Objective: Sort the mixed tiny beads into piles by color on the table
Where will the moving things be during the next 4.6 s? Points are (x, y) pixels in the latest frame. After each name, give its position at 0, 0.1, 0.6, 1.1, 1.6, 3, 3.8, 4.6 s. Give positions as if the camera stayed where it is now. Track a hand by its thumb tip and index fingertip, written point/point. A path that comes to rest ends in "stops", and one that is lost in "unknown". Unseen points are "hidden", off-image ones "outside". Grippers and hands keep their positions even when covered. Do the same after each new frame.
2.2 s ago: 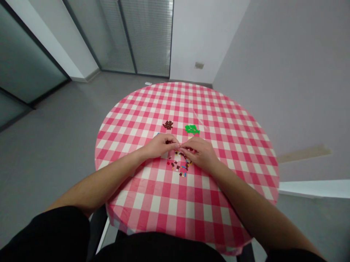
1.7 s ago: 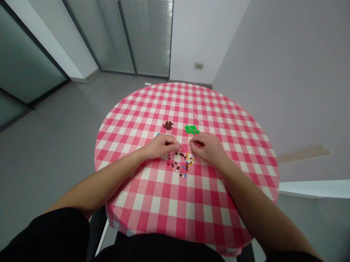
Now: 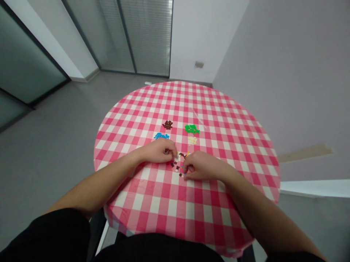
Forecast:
tiny cream bead: hidden hidden hidden (188, 157) (199, 150) (196, 143) hidden hidden
tiny cream bead: hidden hidden hidden hidden hidden hidden (186, 158) (199, 143)
left hand: (169, 156)/(176, 161) (169, 155)/(175, 160) (168, 153)/(174, 157) (168, 152)/(175, 157) (169, 153)/(174, 157) (169, 154)/(175, 158) (168, 152)/(174, 156) (168, 148)/(173, 152)
right hand: (186, 176)/(185, 176) (184, 178)/(182, 176) (183, 175)/(179, 177) (191, 159)/(189, 162) (200, 150)/(204, 154) (199, 144)/(200, 145) (189, 160)/(184, 163) (203, 146)/(199, 147)

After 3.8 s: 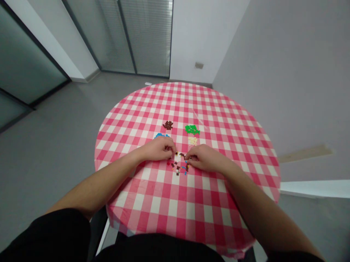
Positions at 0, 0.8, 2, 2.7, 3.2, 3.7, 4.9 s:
tiny cream bead: (186, 158) (199, 143) (196, 140) hidden hidden hidden hidden
left hand: (168, 152)/(175, 156) (168, 148)/(173, 152) (168, 151)/(173, 156) (175, 154)/(179, 155) (177, 153)/(179, 155) (176, 147)/(178, 150) (181, 150)/(182, 152)
right hand: (189, 160)/(185, 164) (203, 146)/(200, 148) (198, 142)/(196, 141) (186, 152)/(184, 154) (193, 165)/(186, 168) (190, 168)/(186, 172) (192, 163)/(188, 168)

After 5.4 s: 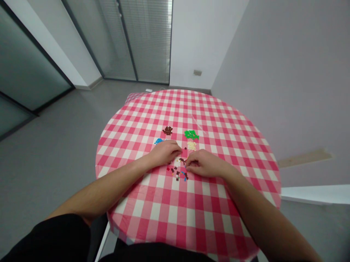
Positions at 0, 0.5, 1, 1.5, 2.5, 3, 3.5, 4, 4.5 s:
tiny brown bead: (185, 148) (185, 148) (185, 148) (186, 148) (178, 139) (178, 138) (178, 136) hidden hidden
left hand: (180, 152)/(181, 153) (179, 151)/(182, 152) (181, 151)/(182, 154) (185, 147)/(185, 150) (175, 139)/(174, 142) (175, 136)/(175, 138) (176, 136)/(176, 138) (174, 133)/(175, 135) (178, 144)/(179, 146)
right hand: (189, 167)/(186, 171) (189, 163)/(189, 167) (191, 166)/(192, 171) (190, 166)/(193, 170) (190, 167)/(190, 169) (190, 167)/(190, 169) (189, 165)/(189, 168) (184, 162)/(180, 160) (185, 162)/(184, 164)

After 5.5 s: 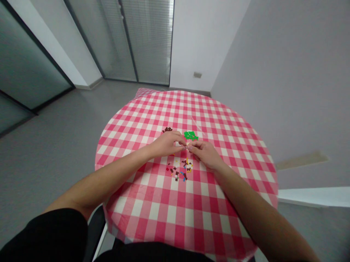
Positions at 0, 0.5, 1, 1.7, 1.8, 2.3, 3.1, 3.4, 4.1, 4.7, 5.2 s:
tiny brown bead: (186, 146) (184, 148) (162, 131) (163, 133) (163, 133) (163, 133) hidden hidden hidden hidden hidden
tiny brown bead: hidden hidden (183, 162) (183, 162) (183, 161) (185, 156) (187, 146) (187, 145) (163, 132) stops
left hand: (185, 147)/(186, 148) (183, 150)/(184, 151) (161, 131)/(160, 132) (161, 136)/(161, 137) (161, 136)/(161, 136) (161, 136)/(160, 136) (185, 147)/(185, 148) (185, 146)/(187, 146) (162, 132)/(162, 134) stops
right hand: (187, 146)/(185, 150) (185, 148)/(184, 152) (185, 151)/(186, 155) (184, 163)/(182, 164) (184, 163)/(183, 165) (187, 158)/(185, 160) (187, 145)/(188, 147) (187, 146)/(188, 148) (187, 155)/(185, 158) (188, 156)/(185, 159) (190, 164)/(184, 167)

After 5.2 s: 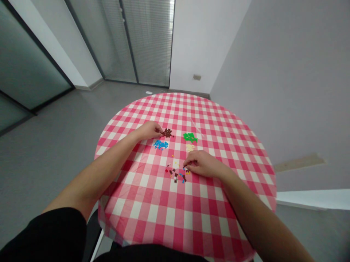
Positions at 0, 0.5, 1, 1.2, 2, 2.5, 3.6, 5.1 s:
tiny brown bead: (184, 165) (182, 160) (184, 150) (184, 151) (160, 134) (162, 134) hidden hidden
tiny brown bead: hidden hidden hidden hidden (184, 163) (184, 163) (183, 152) (161, 134)
left hand: (162, 136)/(163, 135) (165, 134)/(166, 134) (181, 150)/(183, 151) (181, 151)/(182, 152) (160, 135)/(160, 138) (160, 134)/(161, 136) (176, 142)/(178, 143) (160, 135)/(160, 137)
right hand: (189, 166)/(183, 168) (184, 159)/(181, 162) (185, 151)/(191, 149) (185, 152)/(191, 150) (189, 149)/(192, 150) (187, 162)/(184, 165) (183, 152)/(182, 156) (189, 145)/(186, 149)

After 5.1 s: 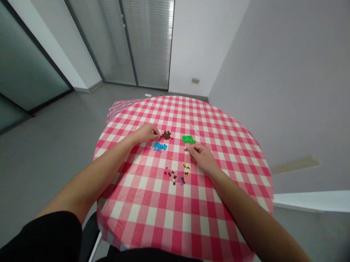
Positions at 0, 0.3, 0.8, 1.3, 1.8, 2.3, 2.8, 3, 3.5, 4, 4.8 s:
tiny brown bead: hidden hidden hidden (183, 167) (183, 167) (182, 154) (184, 151) (184, 151) (170, 135) (162, 137) (161, 137)
left hand: (159, 137)/(158, 139) (160, 139)/(157, 141) (160, 139)/(159, 141) (160, 134)/(161, 136) (169, 139)/(170, 141) (177, 153)/(179, 155) (181, 152)/(183, 154) (182, 153)/(183, 155) (169, 136)/(169, 139) (161, 139)/(161, 141) (159, 137)/(160, 139)
right hand: (187, 147)/(185, 151) (186, 148)/(185, 153) (187, 167)/(186, 168) (184, 167)/(185, 169) (183, 167)/(183, 169) (183, 155)/(184, 157) (184, 153)/(191, 150) (184, 153)/(191, 151) (184, 151)/(192, 151) (184, 152)/(192, 150) (191, 166)/(190, 168)

